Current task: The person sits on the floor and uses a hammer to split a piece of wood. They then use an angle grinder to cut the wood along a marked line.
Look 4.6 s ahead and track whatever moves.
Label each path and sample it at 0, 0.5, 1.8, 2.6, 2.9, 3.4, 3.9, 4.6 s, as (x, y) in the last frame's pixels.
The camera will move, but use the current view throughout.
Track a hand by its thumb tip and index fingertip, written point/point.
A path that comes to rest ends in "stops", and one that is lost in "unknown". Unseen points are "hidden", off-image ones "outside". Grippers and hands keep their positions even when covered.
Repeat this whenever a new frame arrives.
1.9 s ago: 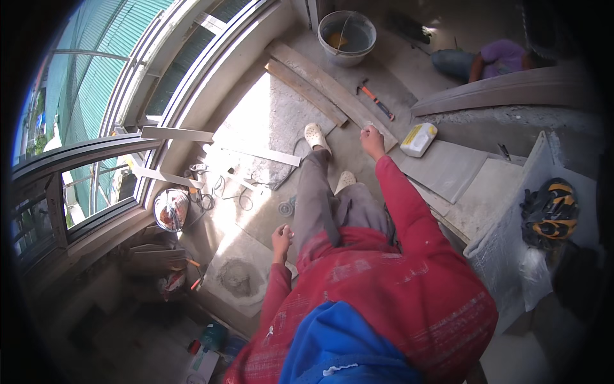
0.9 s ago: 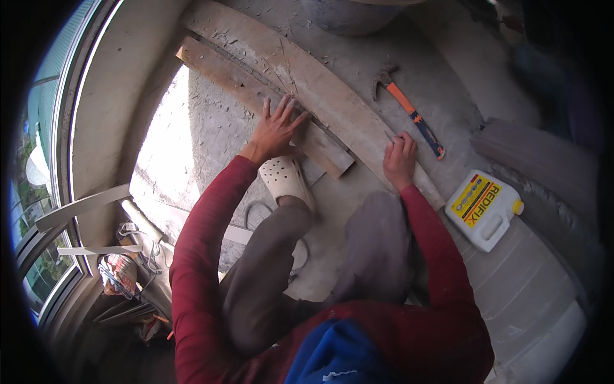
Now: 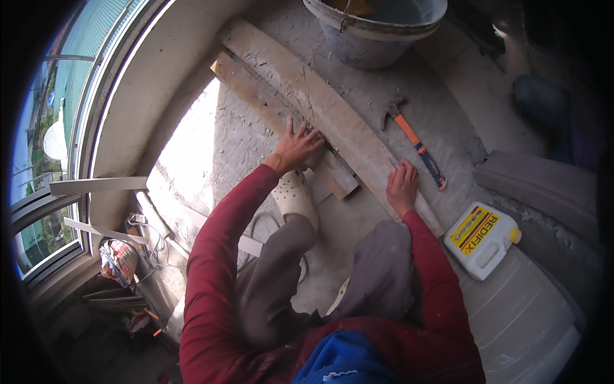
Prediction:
orange-handled claw hammer: (411, 135) (411, 135) (411, 135) (411, 135) (411, 135) (414, 137) (413, 137) (379, 171)
left hand: (304, 170)/(324, 141) (321, 162)/(335, 150) (312, 149)/(290, 109) (292, 143)/(292, 143) (301, 140)/(300, 138) (324, 159)/(321, 154) (324, 163)/(322, 156) (329, 168)/(331, 160)
right hand: (394, 170)/(398, 166) (394, 170)/(398, 166) (392, 169)/(394, 164) (344, 199)/(353, 173) (344, 203)/(353, 172) (413, 167)/(428, 156) (414, 161)/(429, 149) (381, 190)/(376, 207)

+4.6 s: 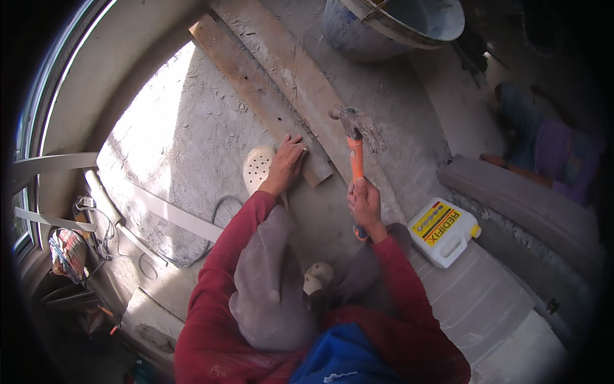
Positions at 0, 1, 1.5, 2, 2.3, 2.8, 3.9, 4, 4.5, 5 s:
orange-handled claw hammer: (357, 161) (334, 184) (350, 185) (339, 186) (334, 184) (354, 164) (335, 188) (366, 201) (401, 218) (386, 235)
left hand: (302, 153)/(306, 145) (300, 156)/(306, 145) (282, 147)/(278, 105) (277, 130)/(256, 89) (275, 129)/(255, 88) (213, 177)/(195, 140) (291, 129)/(266, 85) stops
right hand: (359, 181)/(351, 197) (337, 198)/(337, 207) (353, 199)/(348, 212) (341, 197)/(338, 204) (337, 197)/(334, 202) (356, 183)/(346, 187) (341, 204)/(337, 216) (361, 220)/(353, 224) (388, 233)/(364, 225) (364, 230)/(353, 224)

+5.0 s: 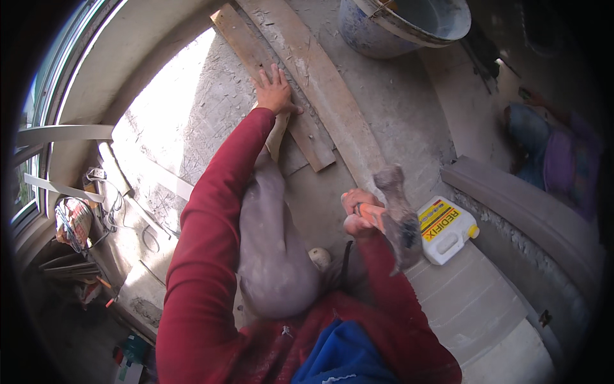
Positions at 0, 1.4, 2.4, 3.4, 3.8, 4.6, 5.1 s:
orange-handled claw hammer: (381, 219) (364, 181) (396, 226) (331, 168) (331, 175) (371, 208) (334, 178)
right hand: (360, 213)/(351, 208) (345, 200)/(347, 183) (376, 230)/(358, 203) (331, 173)/(334, 189) (334, 179)/(335, 185) (347, 195)/(339, 195) (336, 179)/(335, 185)

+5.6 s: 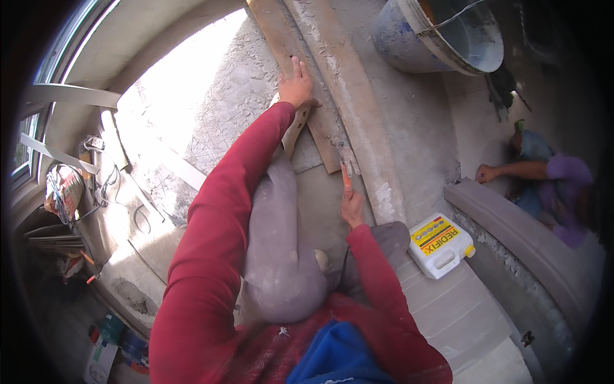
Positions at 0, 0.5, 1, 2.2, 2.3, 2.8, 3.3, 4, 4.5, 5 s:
orange-handled claw hammer: (346, 179) (352, 169) (360, 171) (361, 132) (346, 94) (280, 21) (284, 25) (350, 73) outside (370, 121)
left hand: (318, 104)/(298, 61) (320, 105)/(299, 62) (321, 107)/(301, 65) (322, 101)/(302, 64) (320, 85)/(293, 58) (299, 71)/(275, 77) (300, 69)/(279, 79) (314, 70)/(305, 49) (326, 76)/(315, 51) (330, 75)/(320, 50)
right hand: (344, 178)/(346, 188) (350, 172)/(348, 184) (363, 181)/(354, 197) (350, 152)/(355, 152) (339, 122)/(344, 119) (292, 34)/(301, 50) (293, 34)/(308, 56) (355, 94)/(351, 115) outside/(324, 16) (371, 138)/(369, 153)

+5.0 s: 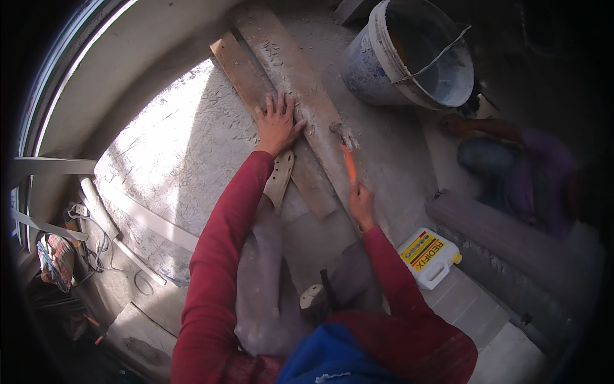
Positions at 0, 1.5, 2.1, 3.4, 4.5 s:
orange-handled claw hammer: (350, 167) (329, 123) (393, 166) (390, 178) (390, 178)
long narrow pale tile strip: (153, 222) (153, 222) (153, 222) (173, 232) (286, 89)
right hand: (352, 179)/(351, 192) (331, 131)/(336, 154) (395, 181)/(398, 191) (355, 162)/(357, 155) (287, 201)/(296, 177)

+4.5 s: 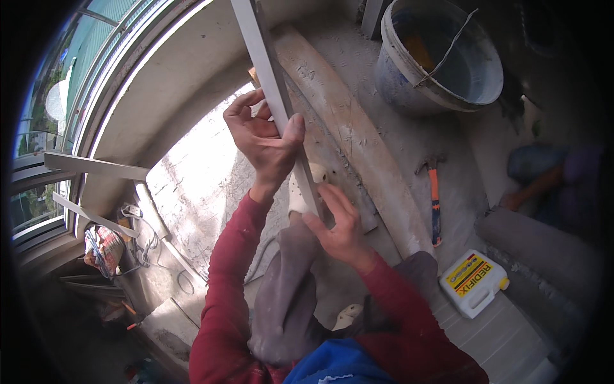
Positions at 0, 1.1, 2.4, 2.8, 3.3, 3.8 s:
long narrow pale tile strip: (277, 101) (310, 105) (316, 116) (319, 120) stops
left hand: (297, 119)/(251, 97) (338, 138)/(315, 120) (330, 132)/(298, 110) (299, 150)/(274, 136) (333, 184)/(329, 187) (283, 315)/(284, 316)
right hand: (311, 211)/(321, 188) (349, 170)/(354, 173) (359, 178)/(365, 182) (425, 195)/(435, 188) (425, 202)/(433, 196) (363, 183)/(371, 177)

